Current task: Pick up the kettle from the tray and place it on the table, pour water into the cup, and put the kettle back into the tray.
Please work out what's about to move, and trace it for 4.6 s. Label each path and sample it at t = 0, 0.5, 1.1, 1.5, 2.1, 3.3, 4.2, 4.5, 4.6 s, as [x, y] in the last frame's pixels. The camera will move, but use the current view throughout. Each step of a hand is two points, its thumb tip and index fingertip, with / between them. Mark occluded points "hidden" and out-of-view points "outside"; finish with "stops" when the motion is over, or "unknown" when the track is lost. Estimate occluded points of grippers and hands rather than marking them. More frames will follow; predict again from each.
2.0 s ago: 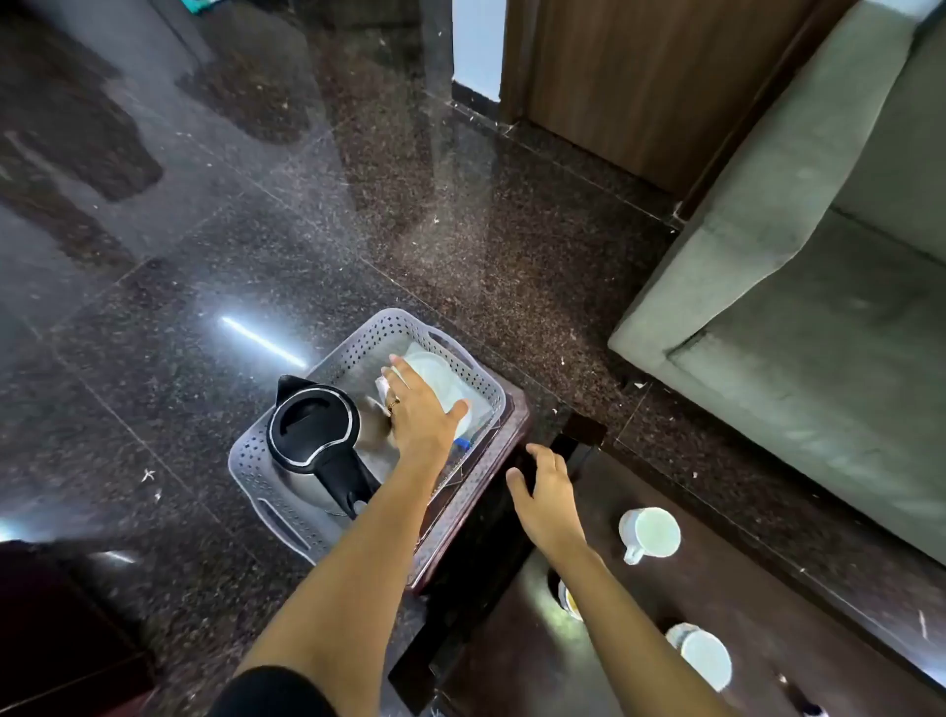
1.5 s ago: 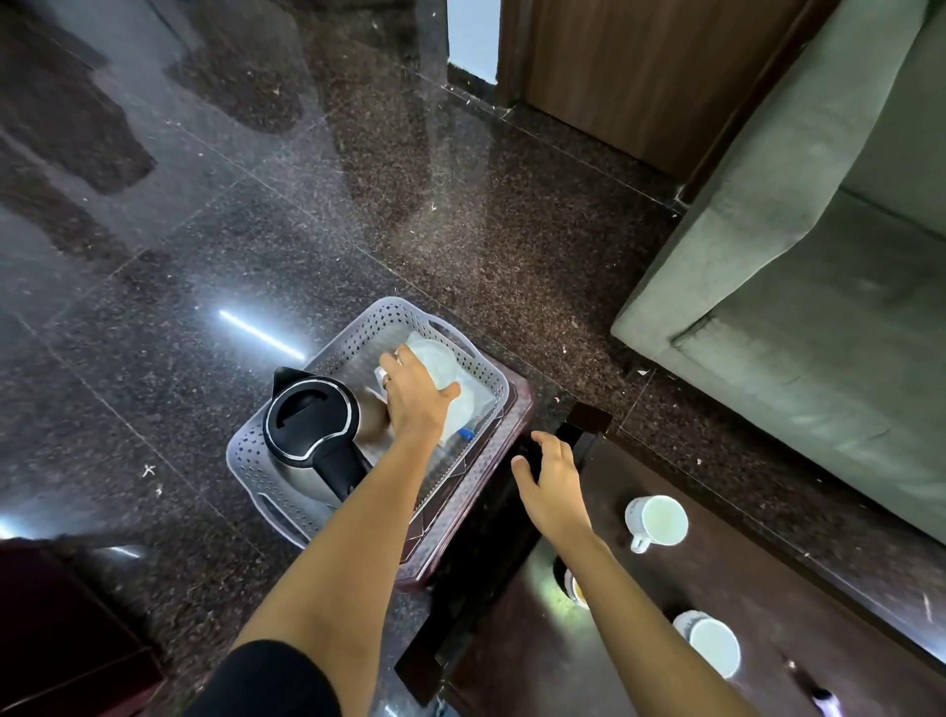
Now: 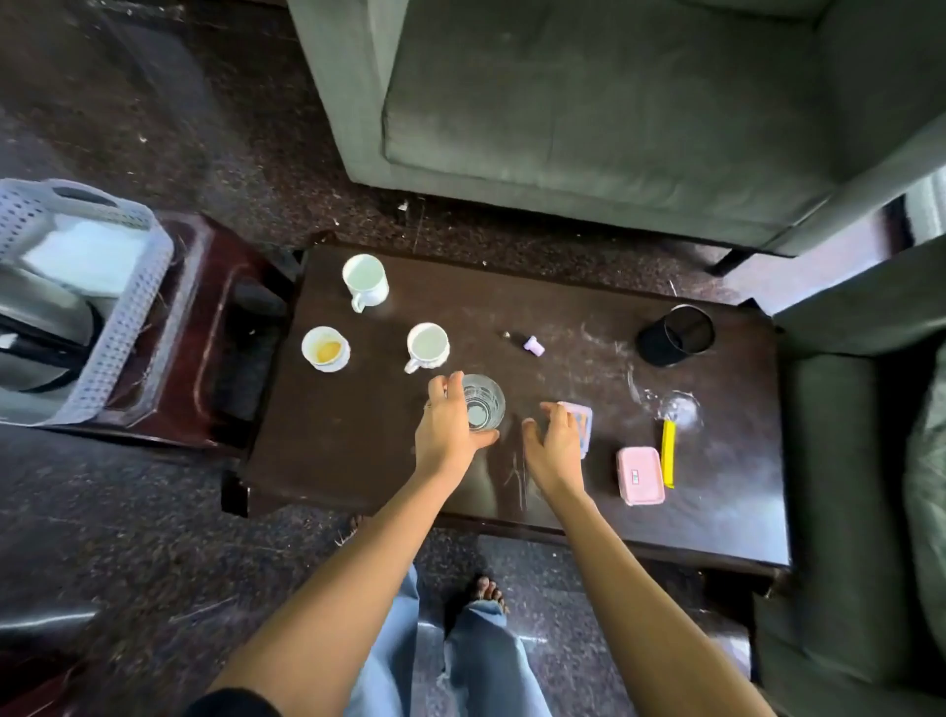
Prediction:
clear drinking glass: [480, 404] [493, 429] [482, 431] stops
steel kettle with black handle: [37, 334] [37, 334] [37, 334] [37, 334] [42, 315] [246, 315] [549, 504] [550, 522] [550, 524]
left hand: [499, 434]/[460, 377] [503, 463]/[476, 406] [436, 389]/[390, 352] [103, 341]/[68, 325] outside [66, 323]/[97, 322] [526, 527]/[501, 463] [523, 509]/[514, 483] [521, 505]/[516, 486]
right hand: [531, 423]/[542, 410] [535, 436]/[544, 423] [489, 385]/[500, 369] [192, 304]/[211, 285] outside [138, 308]/[187, 346] [564, 500]/[587, 540] [569, 496]/[585, 531] [565, 492]/[583, 530]

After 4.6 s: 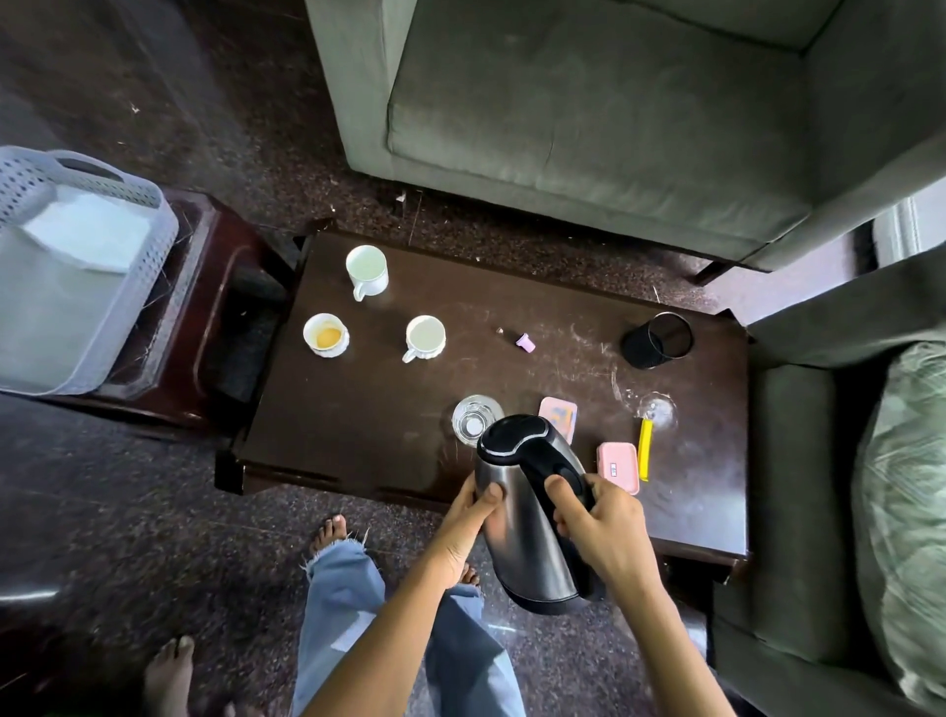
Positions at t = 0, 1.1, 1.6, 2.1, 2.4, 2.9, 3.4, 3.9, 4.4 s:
steel kettle with black handle: [534, 510] [547, 511] [554, 514] [561, 516] [559, 516] [556, 517] [554, 519] [551, 519] [517, 513]
left hand: [515, 488]/[507, 472] [502, 464]/[514, 467] [501, 459]/[518, 471] [503, 465]/[527, 472] [504, 465]/[527, 474] [499, 461]/[520, 475] [492, 462]/[517, 477] [494, 465]/[517, 483] [502, 478]/[486, 461]
right hand: [556, 476]/[569, 512] [545, 438]/[558, 475] [540, 430]/[563, 471] [540, 423]/[569, 465] [540, 420]/[566, 460] [534, 418]/[560, 452] [531, 416]/[559, 455] [537, 421]/[559, 463] [556, 471]/[552, 523]

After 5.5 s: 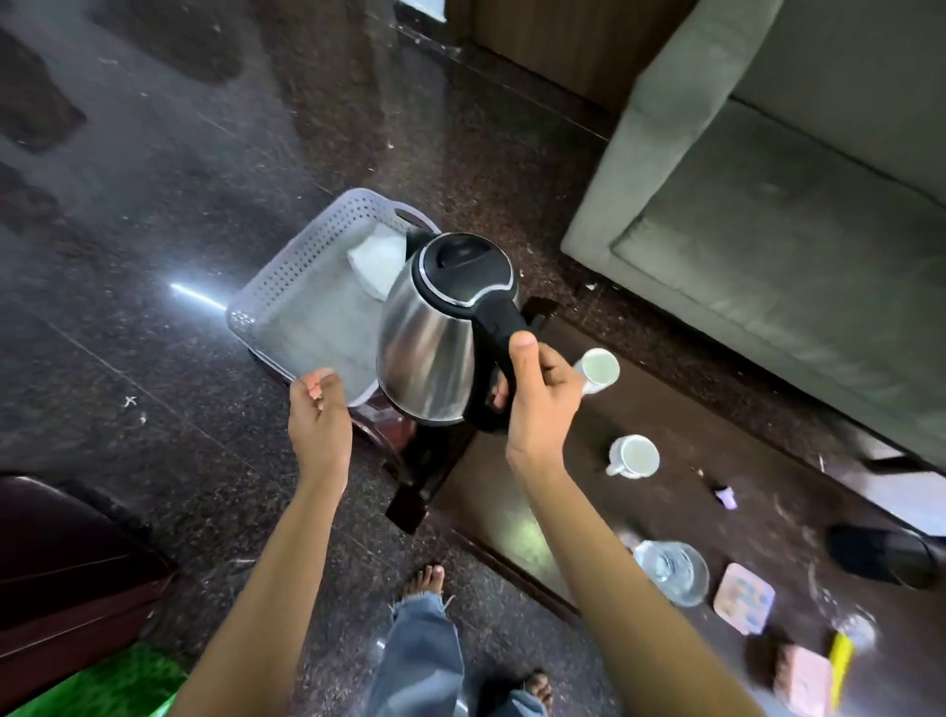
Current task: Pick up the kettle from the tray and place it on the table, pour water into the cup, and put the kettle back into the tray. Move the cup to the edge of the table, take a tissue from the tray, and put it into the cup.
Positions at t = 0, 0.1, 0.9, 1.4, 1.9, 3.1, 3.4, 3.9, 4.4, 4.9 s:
clear drinking glass: [673, 571] [673, 571] [673, 571] [673, 571] [669, 564] [747, 443] stops
steel kettle with black handle: [446, 330] [410, 304] [334, 307] [313, 319] stops
left hand: [331, 376]/[333, 375] [305, 362]/[309, 364] [299, 366]/[303, 365] [465, 418]/[465, 422] [640, 529]/[630, 528] [727, 441]/[709, 437] [717, 438]/[701, 435] [652, 384]/[641, 381] [474, 305]/[470, 305] [407, 295]/[404, 290]
right hand: [515, 335]/[514, 389] [460, 305]/[469, 357] [343, 304]/[363, 334] [529, 402]/[542, 398] [654, 574]/[718, 545] [735, 462]/[771, 428] [728, 459]/[767, 426] [689, 399]/[711, 371] [513, 305]/[509, 281] [417, 305]/[413, 306]

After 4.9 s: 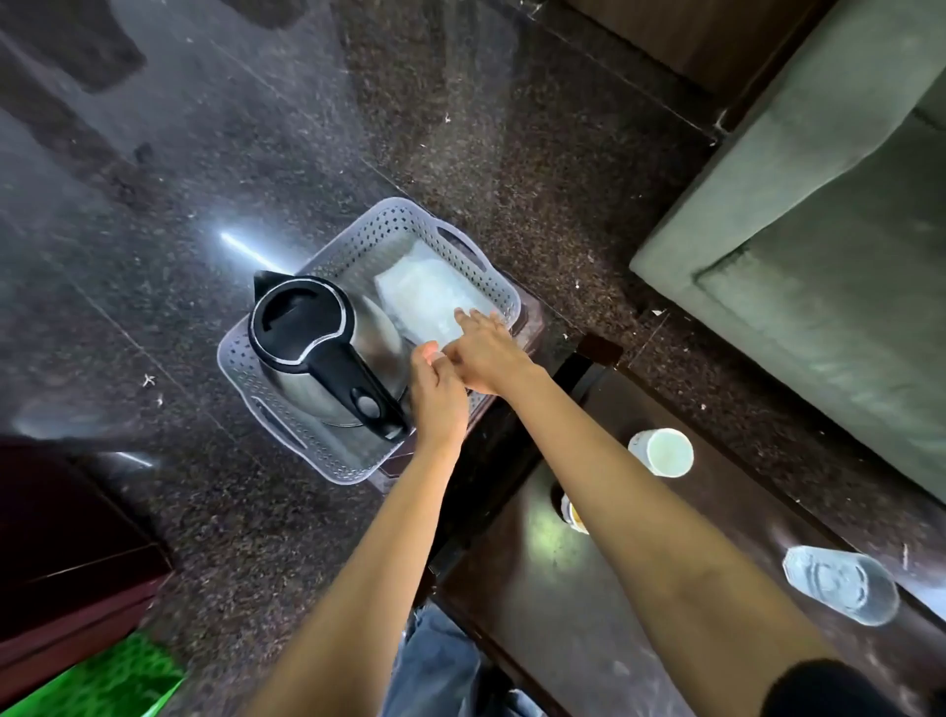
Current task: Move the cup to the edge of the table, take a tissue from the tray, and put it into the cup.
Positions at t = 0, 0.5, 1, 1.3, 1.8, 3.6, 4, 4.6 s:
clear zip bag with blue seal: [433, 296] [433, 287] [538, 257] [629, 368] [721, 627] outside [723, 695] [728, 701]
white paper tissues: [430, 294] [429, 286] [543, 251] [677, 364] [719, 642] [723, 678] [693, 653] [712, 675]
left hand: [437, 355]/[434, 342] [433, 359]/[427, 347] [467, 322]/[432, 327] [551, 380]/[558, 379] [718, 626]/[716, 630] [708, 703]/[701, 646] [657, 668]/[671, 612] [658, 662]/[669, 618]
right hand: [450, 358]/[444, 354] [438, 355]/[445, 335] [561, 342]/[578, 321] [707, 444]/[722, 448] [756, 652]/[749, 645] unknown

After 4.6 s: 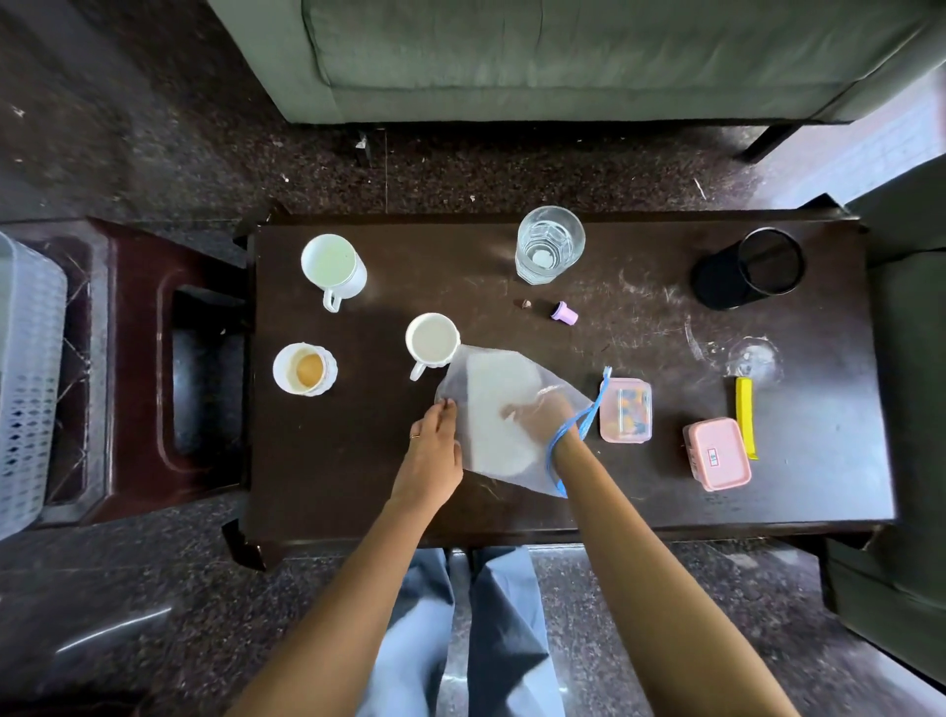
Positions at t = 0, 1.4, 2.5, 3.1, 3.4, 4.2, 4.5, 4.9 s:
clear zip bag with blue seal: [513, 418] [530, 428] stops
white paper tissues: [500, 409] [520, 369] [474, 353] [398, 301] [401, 291] [523, 323] [598, 317] [685, 318]
left hand: [456, 437]/[449, 395] [491, 355]/[537, 357] [406, 319]/[447, 322] [394, 290]/[430, 296] [391, 283]/[434, 294] [455, 289]/[484, 293] [522, 266]/[559, 286] [652, 324]/[636, 309]
right hand: [507, 407]/[521, 403] [497, 396]/[538, 345] [538, 339]/[531, 333] [433, 326]/[414, 313] [394, 302]/[422, 282] [588, 289]/[570, 316] [603, 328]/[640, 292] [677, 343]/[676, 323]

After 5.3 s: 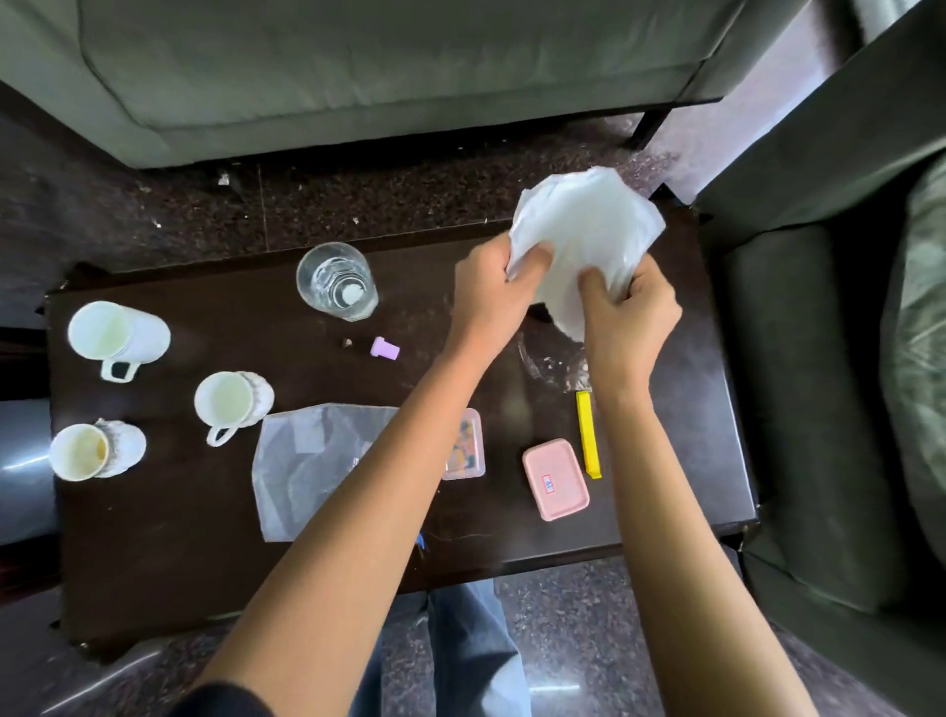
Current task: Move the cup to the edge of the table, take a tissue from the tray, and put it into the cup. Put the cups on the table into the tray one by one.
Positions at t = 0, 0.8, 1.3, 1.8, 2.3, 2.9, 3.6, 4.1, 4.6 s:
white paper tissues: [584, 241] [571, 238] [578, 251] [570, 256] [577, 263] [593, 270] [593, 270] hidden hidden
white mug with pale green inside: [118, 336] [118, 336] [118, 336] [118, 336] [118, 336] [118, 336] [118, 336] [118, 336] [96, 338]
left hand: [542, 246]/[538, 272] [555, 262]/[551, 269] [571, 253]/[559, 246] [561, 263]/[554, 279] [572, 270]/[559, 291] [390, 307]/[385, 287] [28, 390]/[17, 374] outside outside
right hand: [595, 275]/[596, 274] [582, 275]/[587, 265] [582, 295]/[569, 291] [578, 294]/[559, 289] [580, 298]/[571, 295] [460, 311]/[477, 267] [104, 382]/[108, 316] [71, 375]/[95, 293] [69, 363]/[79, 299]

